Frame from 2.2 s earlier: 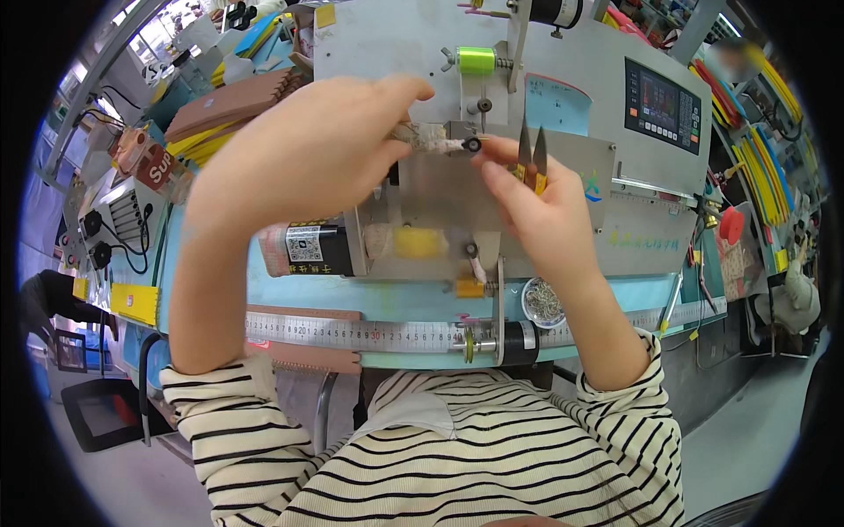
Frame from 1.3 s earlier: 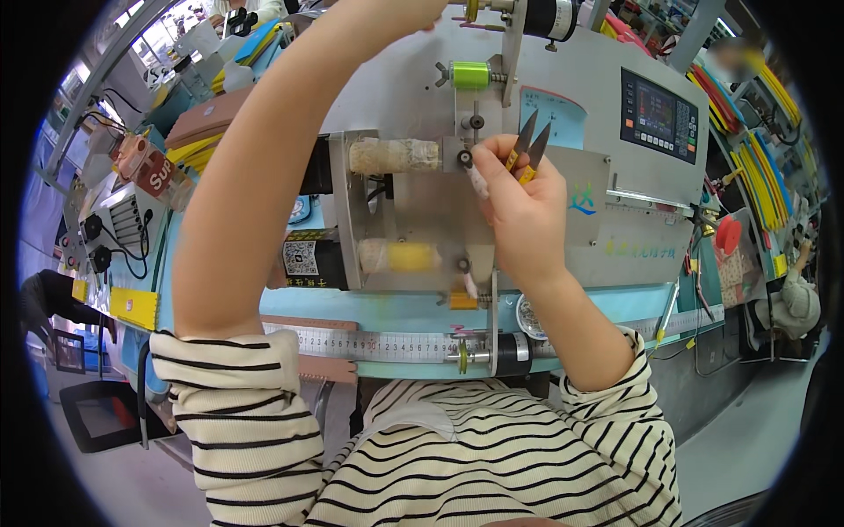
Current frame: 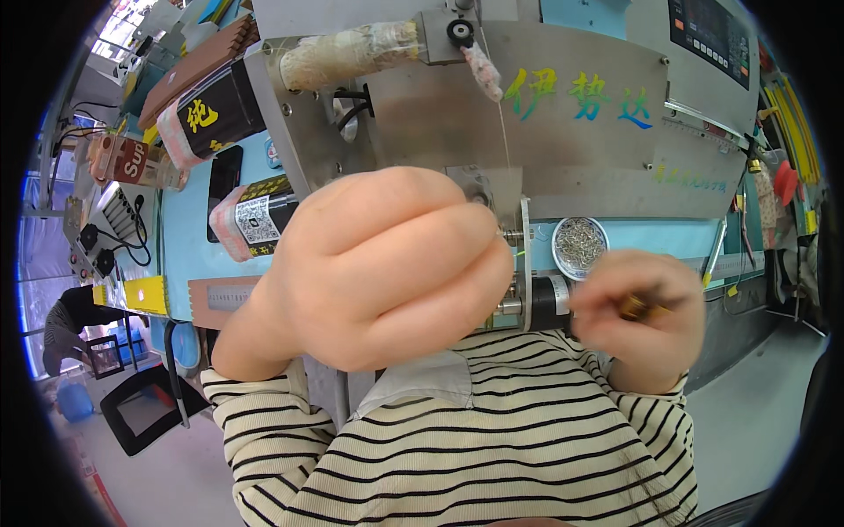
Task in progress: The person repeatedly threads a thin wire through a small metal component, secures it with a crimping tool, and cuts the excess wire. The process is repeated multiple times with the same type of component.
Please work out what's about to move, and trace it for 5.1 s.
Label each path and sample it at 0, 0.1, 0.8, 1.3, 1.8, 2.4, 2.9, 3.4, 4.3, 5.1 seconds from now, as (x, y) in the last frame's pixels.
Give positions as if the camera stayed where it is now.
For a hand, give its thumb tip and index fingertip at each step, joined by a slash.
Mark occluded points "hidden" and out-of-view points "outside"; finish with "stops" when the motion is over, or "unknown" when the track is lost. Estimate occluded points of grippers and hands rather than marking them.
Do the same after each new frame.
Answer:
yellow-handled thread snips: (640, 306) (738, 282) (712, 304) (618, 348) (604, 339) (679, 336) (633, 291) (569, 237) (668, 200) (615, 234)
silver pen-shaped corded tool: (713, 253) (713, 253) (744, 289) (569, 340) (551, 336) (651, 338) (717, 259) stops
left hand: (458, 259)/(491, 251) (459, 252)/(487, 248) (465, 257)/(473, 227) (469, 262)/(477, 222) (482, 270)/(480, 220) (473, 266)/(470, 221) (454, 255)/(461, 221) (446, 252)/(452, 225) (453, 254)/(461, 225) (473, 307)/(508, 279)
right hand: (586, 327)/(587, 287) (697, 276)/(701, 247) (753, 277)/(744, 254) (564, 375)/(523, 285) (547, 357)/(514, 268) (665, 341)/(642, 242) (751, 227)/(752, 217) (600, 258)/(558, 201) (617, 220)/(592, 142) (552, 270)/(546, 303)

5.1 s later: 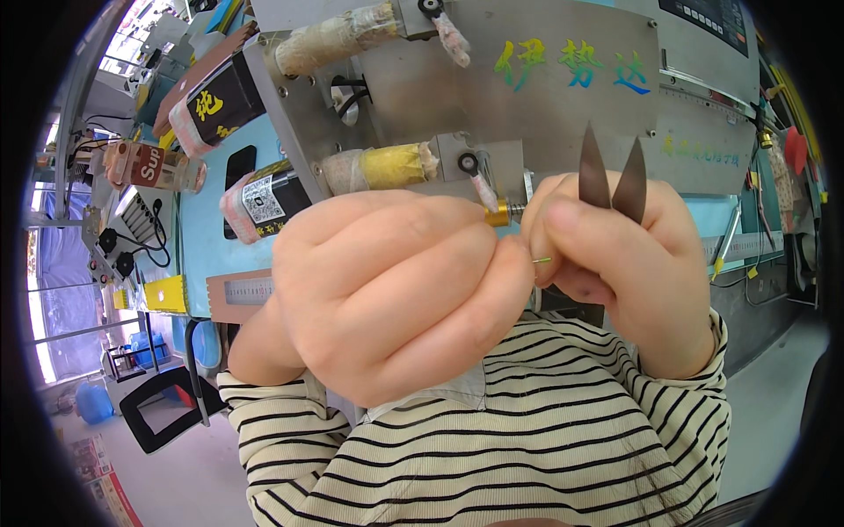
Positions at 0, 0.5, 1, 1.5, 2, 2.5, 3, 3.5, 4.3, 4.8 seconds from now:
yellow-handled thread snips: (612, 195) (644, 259) (619, 225) (621, 224) (632, 224) (670, 206) (683, 249) (751, 223) (682, 301) (641, 321)
small metal hook with green binding: (539, 260) (559, 304) hidden hidden hidden hidden hidden hidden hidden hidden
small metal hook: hidden hidden hidden hidden hidden (613, 210) (619, 264) (615, 293) (603, 350) (566, 340)
left hand: (476, 279)/(506, 244) (503, 326)/(522, 315) (377, 324)/(373, 319) (387, 277)/(368, 274) (391, 270)/(360, 274) (505, 332)/(491, 316) (594, 269)/(596, 255) (641, 340)/(640, 335) (626, 378)/(589, 357) (566, 372)/(521, 350)
right hand: (550, 235)/(548, 270) (614, 329)/(577, 318) (612, 236)/(620, 215) (610, 232)/(616, 208) (615, 232)/(616, 206) (626, 211)/(625, 183) (633, 255)/(633, 218) (722, 216)/(720, 185) (623, 354)/(629, 253) (579, 339)/(582, 334)

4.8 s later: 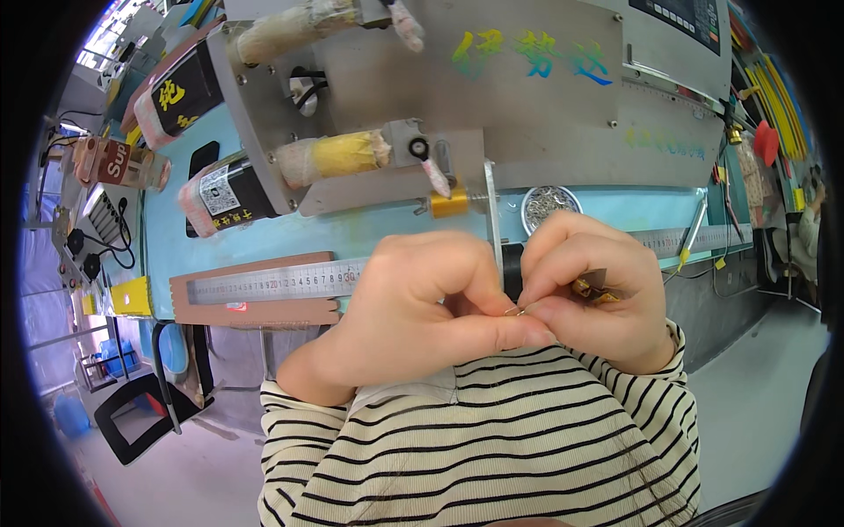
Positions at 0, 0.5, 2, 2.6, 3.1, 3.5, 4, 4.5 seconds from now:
yellow-handled thread snips: (595, 287) (541, 149) (532, 90) (506, 111) (497, 101) (495, 100) (526, 111) (487, 197)
rotary clamp with yellow-taped shaft and lever: (356, 153) (422, 152) (419, 149) (420, 155) (421, 150) (420, 154) (418, 153) (422, 162)
small metal hook: (518, 311) (452, 134) (435, 141) (436, 142) (431, 143) (430, 146) (446, 154) (446, 154)
left hand: (522, 345)/(473, 321) (376, 176)/(407, 101) (362, 166)/(369, 161) (393, 171)/(374, 165) (362, 193)/(357, 181) (365, 183)/(367, 175) (357, 169)/(351, 170) (337, 175)/(374, 131)
right hand: (532, 309)/(534, 302) (476, 145)/(478, 143) (468, 113)/(472, 120) (446, 138)/(451, 150) (446, 140)/(454, 148) (447, 141)/(448, 150) (466, 130)/(460, 128) (427, 173)/(428, 135)

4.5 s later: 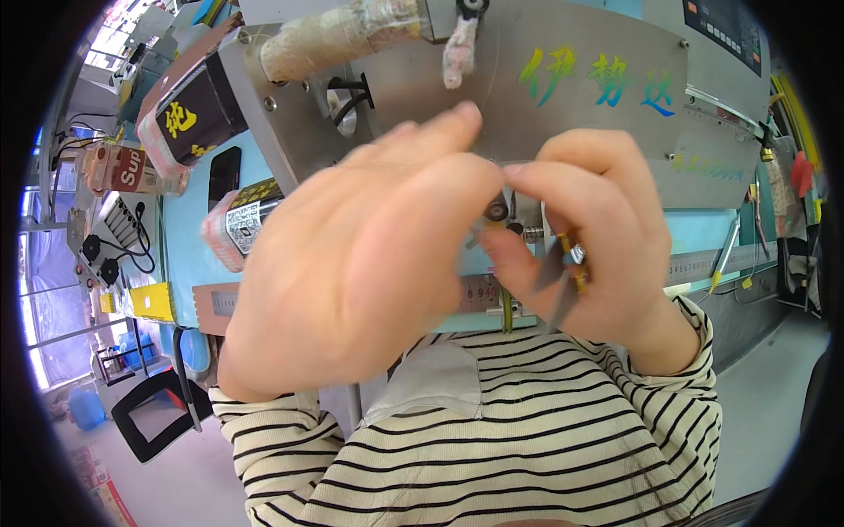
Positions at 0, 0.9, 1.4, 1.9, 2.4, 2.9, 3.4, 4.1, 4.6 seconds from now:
yellow-handled thread snips: (571, 261) (651, 167) (589, 202) (571, 157) (610, 237) (604, 241) (640, 226) (638, 295) (668, 269)
rotary clamp with yellow-taped shaft and lever: (496, 208) (450, 190) (431, 185) (422, 188) (418, 190) stops
left hand: (399, 220)/(454, 182) (371, 243)/(410, 150) (380, 215)/(386, 188) (379, 213)/(379, 195) (463, 237)/(476, 194) (445, 314)/(471, 285) (457, 351)/(488, 340) (567, 334)/(551, 306) (546, 320)/(553, 301)
right hand: (502, 220)/(515, 188) (576, 205)/(595, 193) (523, 189)/(522, 187) (512, 176)/(512, 172) (553, 279)/(554, 262) (588, 248)/(597, 232) (621, 224)/(623, 206) (570, 334)/(573, 296) (577, 337)/(583, 290)

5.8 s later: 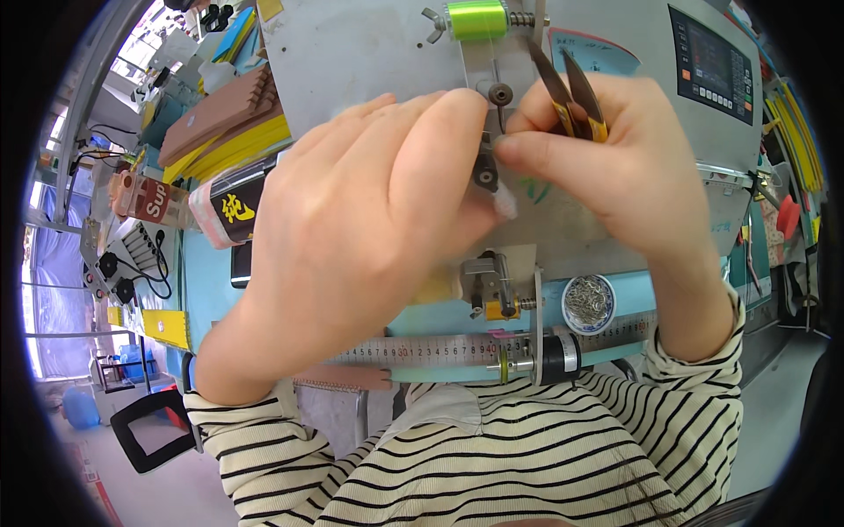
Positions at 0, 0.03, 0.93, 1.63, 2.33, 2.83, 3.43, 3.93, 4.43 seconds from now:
yellow-handled thread snips: (578, 111) (572, 104) (568, 150) (560, 158) (599, 232) (659, 222) (586, 174) (576, 189) (715, 192)
rotary clamp with beige-taped shaft and lever: (483, 165) (483, 165) (477, 157) (481, 156) (478, 165) (401, 183) (438, 165) (431, 169) (428, 168)
left hand: (453, 196)/(482, 107) (457, 201)/(479, 108) (424, 185)/(415, 173) (441, 200)/(413, 209) (402, 204)/(398, 206) (300, 189)/(297, 174) (356, 190)/(371, 136) (364, 183)/(367, 158) (347, 190)/(349, 164)
right hand: (508, 153)/(527, 152) (507, 153)/(531, 151) (522, 135)/(516, 186) (515, 136)/(513, 184) (515, 205)/(516, 150) (609, 224)/(620, 182) (509, 181)/(509, 177) (508, 185)/(514, 185) (631, 193)/(619, 97)

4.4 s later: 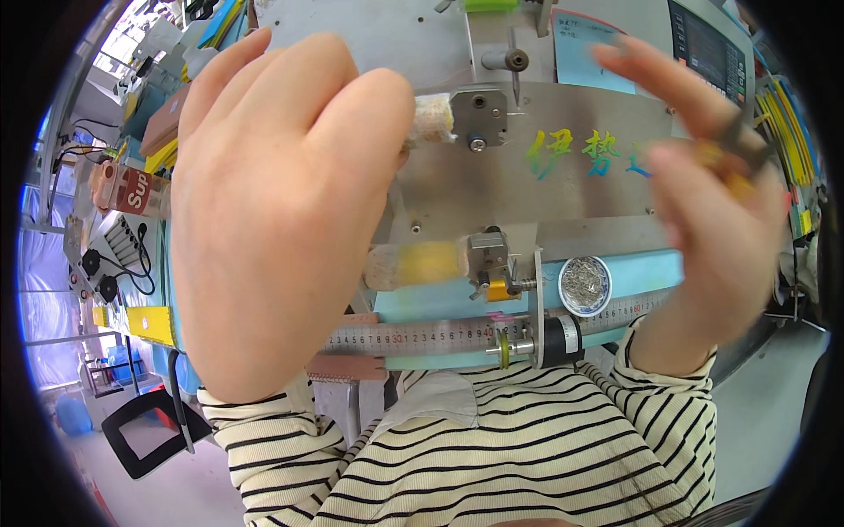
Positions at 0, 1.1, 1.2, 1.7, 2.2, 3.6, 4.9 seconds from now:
yellow-handled thread snips: (732, 158) (614, 97) (637, 121) (604, 165) (767, 167) (679, 91) (611, 245)
rotary clamp with beige-taped shaft and lever: (446, 119) (451, 119) (450, 119) (450, 119) (485, 147) stops
left hand: (349, 149)/(356, 113) (352, 144)/(371, 108) (349, 143)/(368, 107) (345, 145)/(363, 108) (559, 150)/(558, 108) outside (447, 230)/(457, 218)
right hand: (654, 155)/(636, 65) (534, 103)/(531, 103) (548, 118)/(545, 114) (532, 142)/(530, 145) (658, 138)/(651, 95) (625, 67)/(613, 65) (611, 271)/(592, 208)

